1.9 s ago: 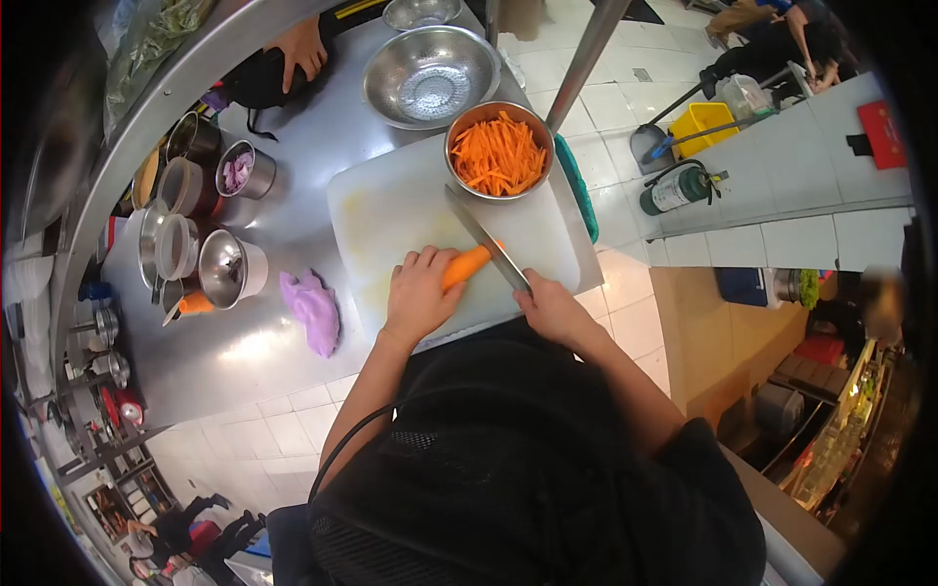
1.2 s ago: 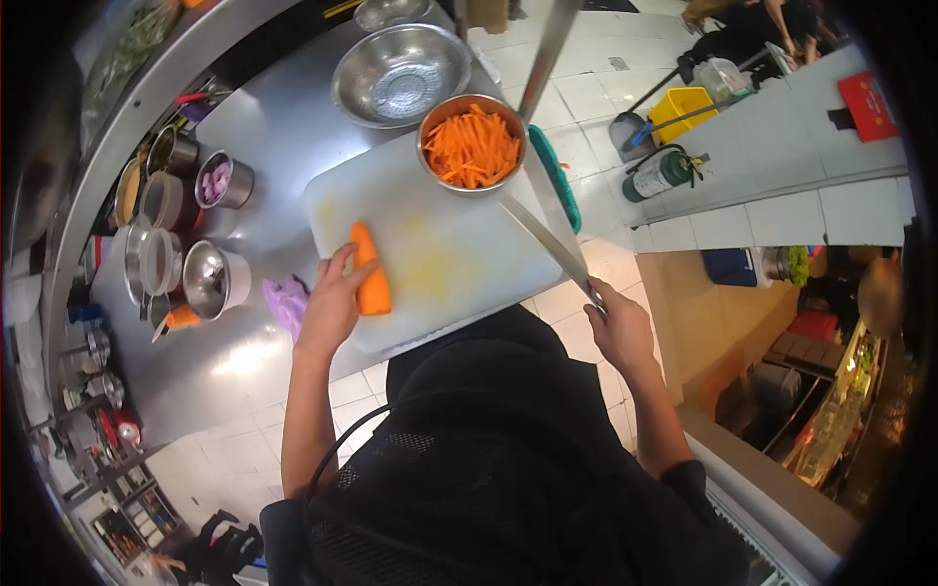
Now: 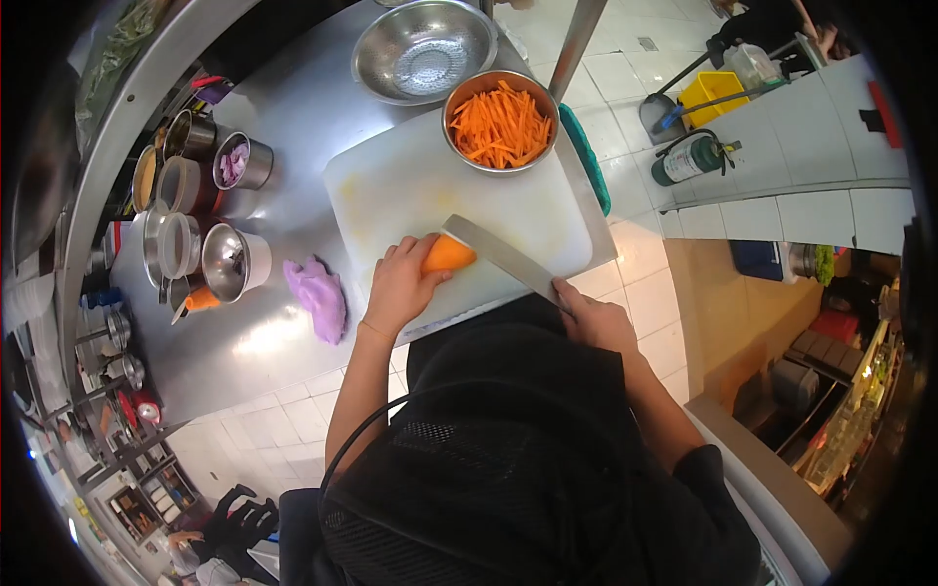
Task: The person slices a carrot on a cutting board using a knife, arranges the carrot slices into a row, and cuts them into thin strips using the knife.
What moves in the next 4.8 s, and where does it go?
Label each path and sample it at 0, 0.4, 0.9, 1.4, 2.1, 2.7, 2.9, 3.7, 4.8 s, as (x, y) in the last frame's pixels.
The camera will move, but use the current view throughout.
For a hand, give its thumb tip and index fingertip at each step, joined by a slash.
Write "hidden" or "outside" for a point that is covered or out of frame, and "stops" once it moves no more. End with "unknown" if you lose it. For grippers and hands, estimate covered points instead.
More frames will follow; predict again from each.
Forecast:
steel cleaver knife: (507, 259) (501, 273) (469, 233) (558, 242) (674, 278) (586, 253) (566, 239) (553, 235) (526, 234)
peeled carrot: (438, 256) (432, 255) (441, 266) (445, 252) (430, 211) (422, 212) (446, 249) (445, 265) (438, 247)
left hand: (447, 272)/(436, 234) (446, 272)/(436, 234) (449, 279)/(440, 242) (464, 266)/(444, 225) (642, 215)/(642, 165) (436, 201)/(421, 183) (465, 253)/(447, 218) (459, 290)/(465, 257) (462, 276)/(451, 249)
right hand: (563, 313)/(561, 281) (574, 326)/(561, 282) (528, 281)/(521, 257) (593, 301)/(603, 270) (686, 345)/(699, 319) (635, 297)/(632, 276) (619, 283)/(615, 263) (589, 295)/(590, 270) (564, 289)/(570, 267)

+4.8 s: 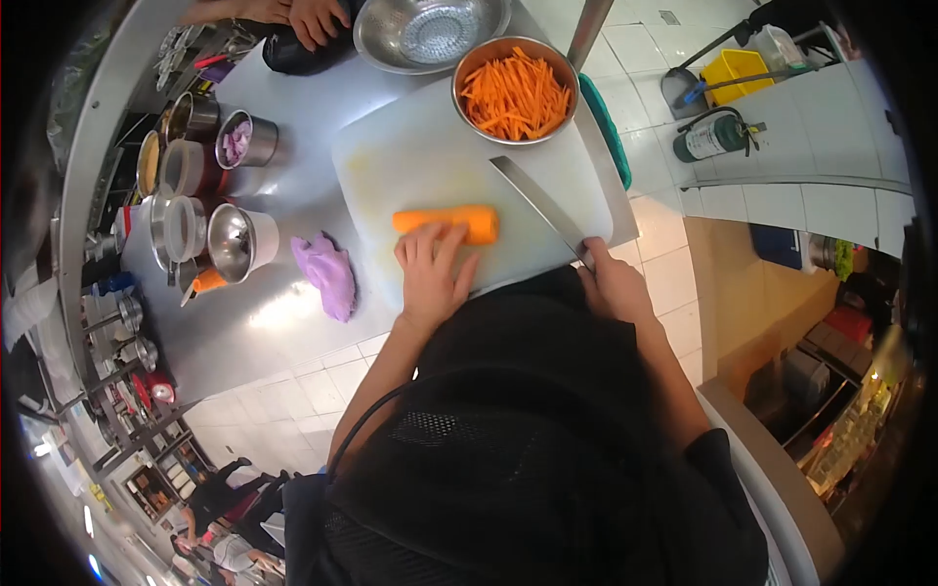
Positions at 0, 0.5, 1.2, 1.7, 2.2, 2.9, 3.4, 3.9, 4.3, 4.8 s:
steel cleaver knife: (542, 209) (540, 208) (516, 235) (512, 252) (499, 251) (461, 222) (471, 228) (458, 221) (454, 222) (463, 232)
left hand: (475, 254)/(462, 225) (471, 235)/(468, 226) (470, 248)/(468, 234) (472, 251)/(468, 234) (473, 247)/(468, 233) (469, 247)/(465, 229) stops
right hand: (582, 269)/(589, 246) (580, 263)/(587, 244) (566, 278)/(573, 271) (590, 298)/(584, 282) (571, 292)/(567, 279) (527, 263)/(523, 249) (533, 273)/(532, 257) (526, 269)/(519, 252) (523, 278)/(516, 261) (525, 291)/(518, 271)

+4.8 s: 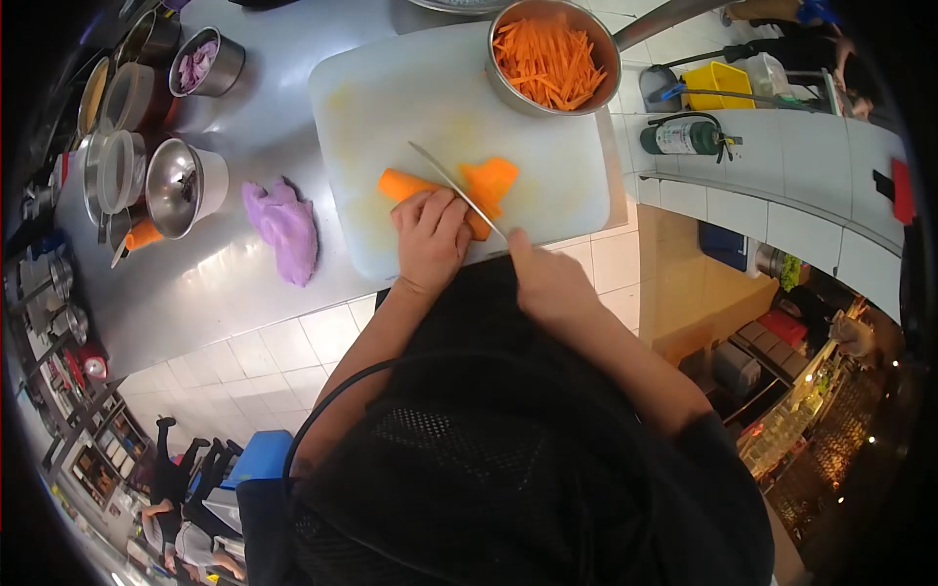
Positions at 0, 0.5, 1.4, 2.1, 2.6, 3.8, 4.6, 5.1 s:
steel cleaver knife: (463, 195) (465, 195) (480, 234) (453, 178) (447, 181) (448, 213) (465, 200) (463, 237)
left hand: (462, 218)/(464, 197) (463, 219)/(463, 198) (455, 211)/(454, 196) (451, 205)/(451, 193) (450, 209)/(450, 195) (443, 209)/(444, 196) stops
right hand: (525, 268)/(521, 245) (518, 269)/(514, 250) (541, 331)/(538, 311) (508, 250)/(505, 230) (498, 250)/(498, 231) (505, 309)/(503, 284) (505, 268)/(508, 249) (505, 334)/(508, 315)

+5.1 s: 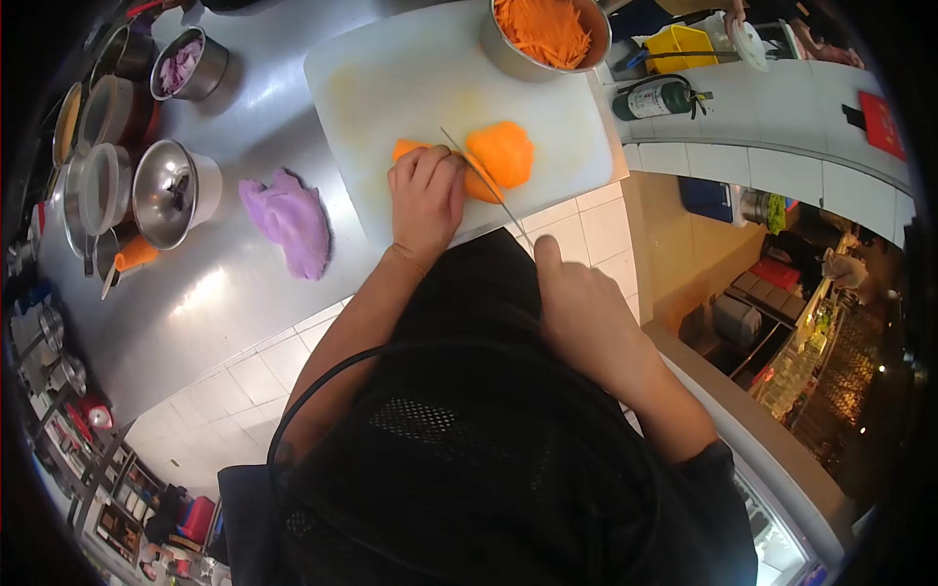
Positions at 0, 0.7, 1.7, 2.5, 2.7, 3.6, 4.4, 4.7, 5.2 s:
steel cleaver knife: (492, 192) (480, 161) (476, 149) (467, 170) (447, 148) (487, 93) (520, 127) stops
peeled carrot: (444, 168) (452, 168) (451, 166) (448, 168) (440, 162) (471, 173) (484, 177) (480, 178) (473, 180)
right hand: (549, 282)/(550, 262) (543, 243)/(539, 219) (543, 228)/(540, 203) (532, 254)/(529, 229) (507, 223)/(505, 201) (553, 145)/(544, 121) (516, 254)/(515, 247) (462, 230)/(463, 216) (439, 214)/(442, 206)

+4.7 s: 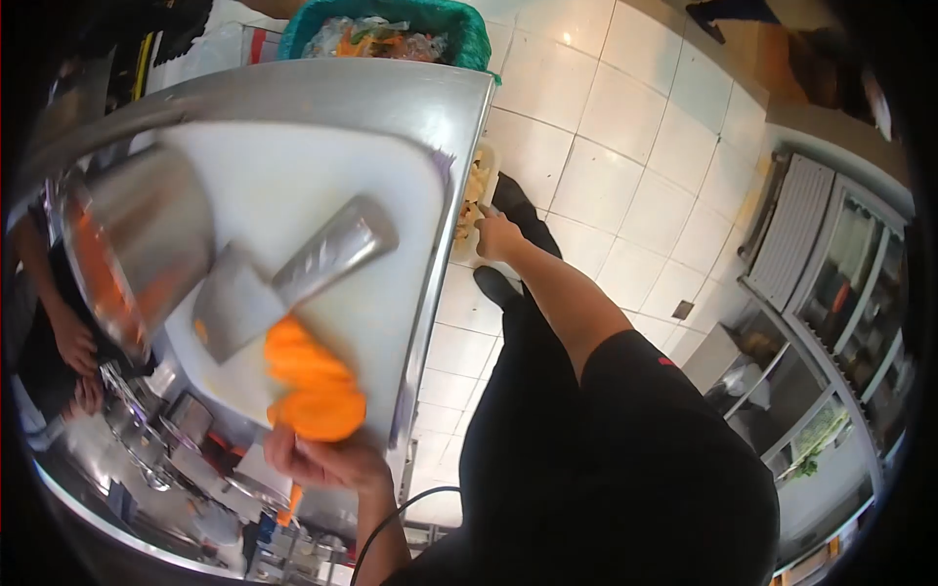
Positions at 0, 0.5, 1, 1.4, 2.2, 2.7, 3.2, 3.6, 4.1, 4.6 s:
steel cleaver knife: (278, 286) (278, 286) (278, 286) (278, 286) (236, 298) (260, 366) (340, 352) (502, 380) (473, 332) (344, 396)
peeled carrot: (315, 415) (318, 416) (312, 413) (295, 423) (286, 441) (290, 443) (288, 481) (288, 481) (296, 445) (280, 429)
long thin carrot slice: hidden hidden (487, 222) (253, 349) hidden hidden hidden hidden hidden hidden
small carrot scrap: (201, 330) (201, 330) (201, 330) (201, 330) (201, 330) (214, 341) (234, 357) (255, 127) hidden hidden
left hand: (300, 436)/(288, 424) (296, 431)/(286, 427) (303, 433)/(293, 423) (301, 418)/(287, 413) (295, 427)/(277, 425) (293, 427)/(279, 428) (177, 477)/(146, 464) (89, 258)/(90, 194) (270, 438)/(257, 431) (290, 408)/(271, 414)
right hand: (487, 242)/(477, 223) (462, 234)/(459, 218) (499, 266)/(498, 224) (440, 509)/(341, 385) (260, 317)/(203, 309) (356, 511)/(298, 463) (476, 489)/(322, 480) (655, 487)/(589, 505) (574, 483)/(559, 439) (432, 532)/(391, 491)

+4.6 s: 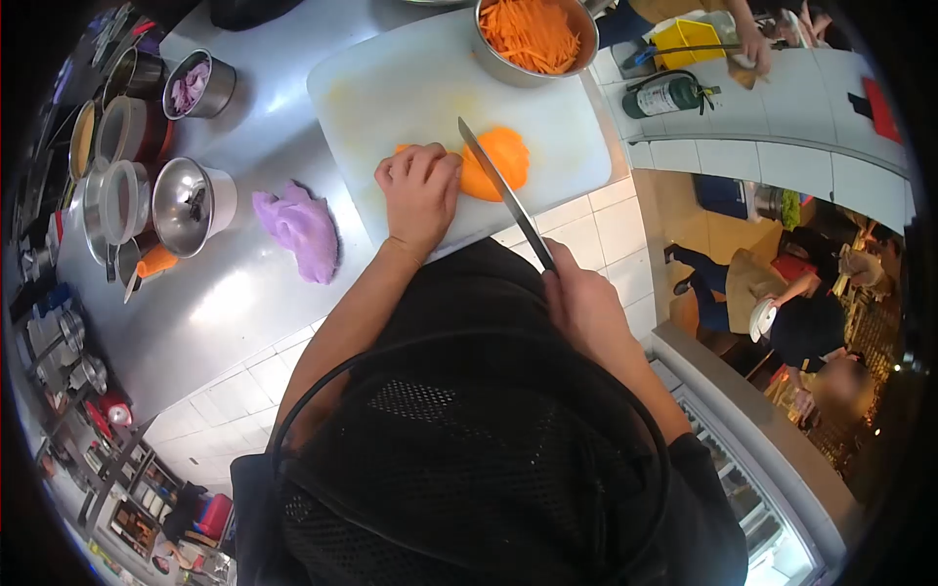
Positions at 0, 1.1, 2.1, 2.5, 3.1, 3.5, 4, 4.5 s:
steel cleaver knife: (507, 196) (483, 207) (463, 172) (465, 178) (454, 172) (453, 174) (476, 206) (473, 207)
right hand: (548, 275)/(548, 240) (558, 287)/(549, 255) (525, 238)/(523, 219) (541, 262)/(538, 233) (519, 252)/(517, 227) (514, 245)/(514, 228) (552, 295)/(552, 265) (546, 292)/(544, 269)

